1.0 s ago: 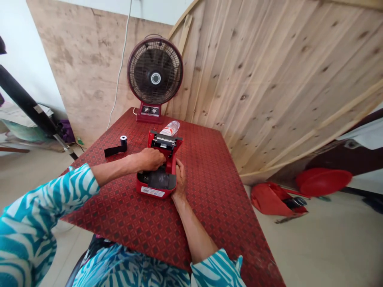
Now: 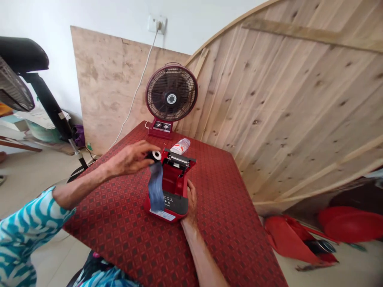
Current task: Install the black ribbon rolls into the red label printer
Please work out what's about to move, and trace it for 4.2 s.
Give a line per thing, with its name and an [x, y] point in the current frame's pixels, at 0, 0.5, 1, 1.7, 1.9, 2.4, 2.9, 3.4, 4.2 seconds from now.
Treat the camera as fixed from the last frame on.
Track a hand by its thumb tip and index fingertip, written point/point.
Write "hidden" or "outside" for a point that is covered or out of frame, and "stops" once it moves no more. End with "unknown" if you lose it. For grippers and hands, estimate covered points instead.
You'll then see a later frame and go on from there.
black ribbon roll: [154, 157] [149, 146] [148, 151] stops
black ribbon roll: [135, 156] [135, 156] [135, 156] [133, 154] [145, 158] [166, 182] stops
left hand: [153, 161]/[160, 152] [147, 145]/[151, 142] [145, 149]/[147, 144] [134, 157]/[135, 152] [144, 162]/[146, 155] [166, 182]/[170, 179] [169, 189]/[174, 182] [169, 196]/[170, 198] [161, 207]/[167, 207]
right hand: [187, 188]/[184, 179] [187, 187]/[185, 179] [187, 186]/[185, 179] [187, 187]/[184, 179] [186, 186]/[184, 178] [187, 185]/[184, 177] [187, 185]/[184, 177] [188, 185]/[184, 177] [197, 164]/[188, 159]

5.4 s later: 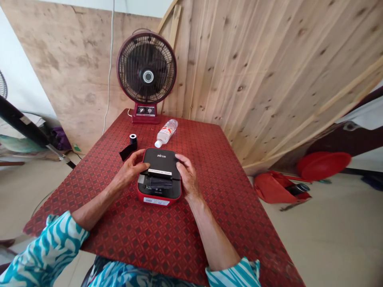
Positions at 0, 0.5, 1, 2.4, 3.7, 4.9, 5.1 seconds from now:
black ribbon roll: [160, 171] [160, 171] [160, 171] [160, 171] [157, 168] [120, 153] [122, 147]
left hand: [150, 164]/[147, 151] [151, 165]/[149, 151] [143, 175]/[147, 152] [143, 178]/[150, 157] [153, 175]/[158, 165] [132, 143]/[135, 137] [132, 142]/[135, 139]

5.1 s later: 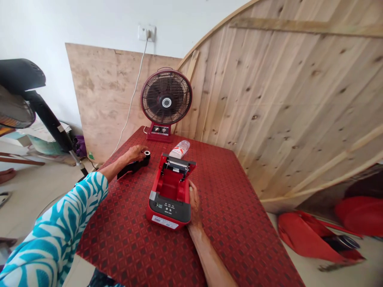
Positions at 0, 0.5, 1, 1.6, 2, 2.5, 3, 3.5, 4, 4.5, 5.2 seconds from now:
black ribbon roll: [147, 156] [146, 156] [170, 177] [172, 184] [170, 187] stops
left hand: [145, 157]/[148, 154] [147, 154]/[146, 151] [172, 184]/[174, 174] [175, 186]/[176, 181] [170, 187]/[178, 185] [174, 190]/[179, 188] [173, 195]/[172, 198] [170, 217]/[173, 217] [169, 226]/[174, 220] [163, 226]/[172, 220] [156, 208]/[163, 197]
right hand: [191, 189]/[185, 180] [191, 188]/[185, 179] [190, 186]/[184, 178] [191, 186]/[185, 178] [191, 186]/[185, 178] [191, 186]/[184, 178] [191, 186]/[185, 178] [191, 186]/[185, 178] [189, 180]/[183, 175] [198, 176]/[192, 170] [187, 186]/[187, 177]

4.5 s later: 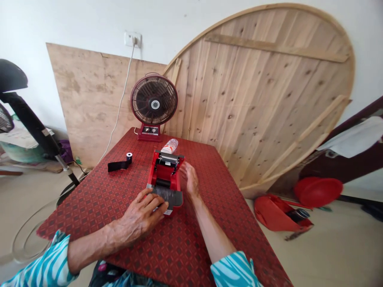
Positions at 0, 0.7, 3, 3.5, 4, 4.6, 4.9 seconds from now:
black ribbon roll: [163, 183] [163, 183] [163, 183] [163, 183] [162, 180] [165, 180] [171, 178]
left hand: [162, 212]/[169, 205] [154, 196]/[160, 187] [150, 186]/[152, 169] [161, 179]/[169, 177] [166, 184]/[167, 186] [166, 185]/[170, 181] [171, 184]/[177, 177]
right hand: [187, 168]/[182, 164] [179, 177]/[178, 170] unknown

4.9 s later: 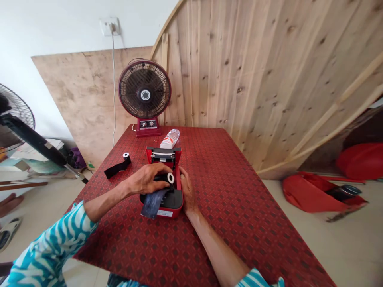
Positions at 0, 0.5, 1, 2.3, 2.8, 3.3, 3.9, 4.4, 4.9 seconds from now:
black ribbon roll: [166, 178] [134, 149] [141, 153] stops
black ribbon roll: [127, 159] [127, 159] hidden [160, 174] [160, 177] [162, 180] stops
left hand: [167, 184]/[173, 175] [135, 148]/[135, 143] [139, 151]/[139, 146] [162, 183]/[163, 172] [163, 183]/[163, 178] [157, 194]/[162, 187] [164, 205]/[167, 206] [159, 210]/[166, 209] [157, 211]/[164, 210]
right hand: [182, 175]/[177, 167] [183, 175]/[178, 167] [183, 175]/[177, 167] [182, 174]/[176, 166] [181, 174]/[176, 166] [182, 173]/[176, 166] [183, 174]/[176, 166] [183, 173]/[177, 167] [184, 154]/[174, 155]

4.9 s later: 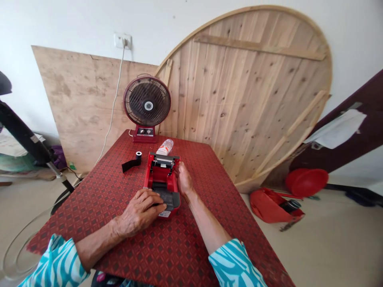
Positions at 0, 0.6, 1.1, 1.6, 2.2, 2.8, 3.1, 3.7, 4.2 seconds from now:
left hand: [159, 210]/[167, 208] [154, 203]/[160, 195] [152, 179]/[149, 170] [151, 178]/[149, 169] [151, 173]/[154, 165] [147, 190]/[151, 168] [146, 190]/[150, 168] [147, 189]/[151, 168] [159, 170]/[162, 169]
right hand: [181, 162]/[172, 161] [175, 176]/[175, 170] [176, 177]/[174, 171] [179, 180]/[176, 171] [179, 177]/[173, 172] stops

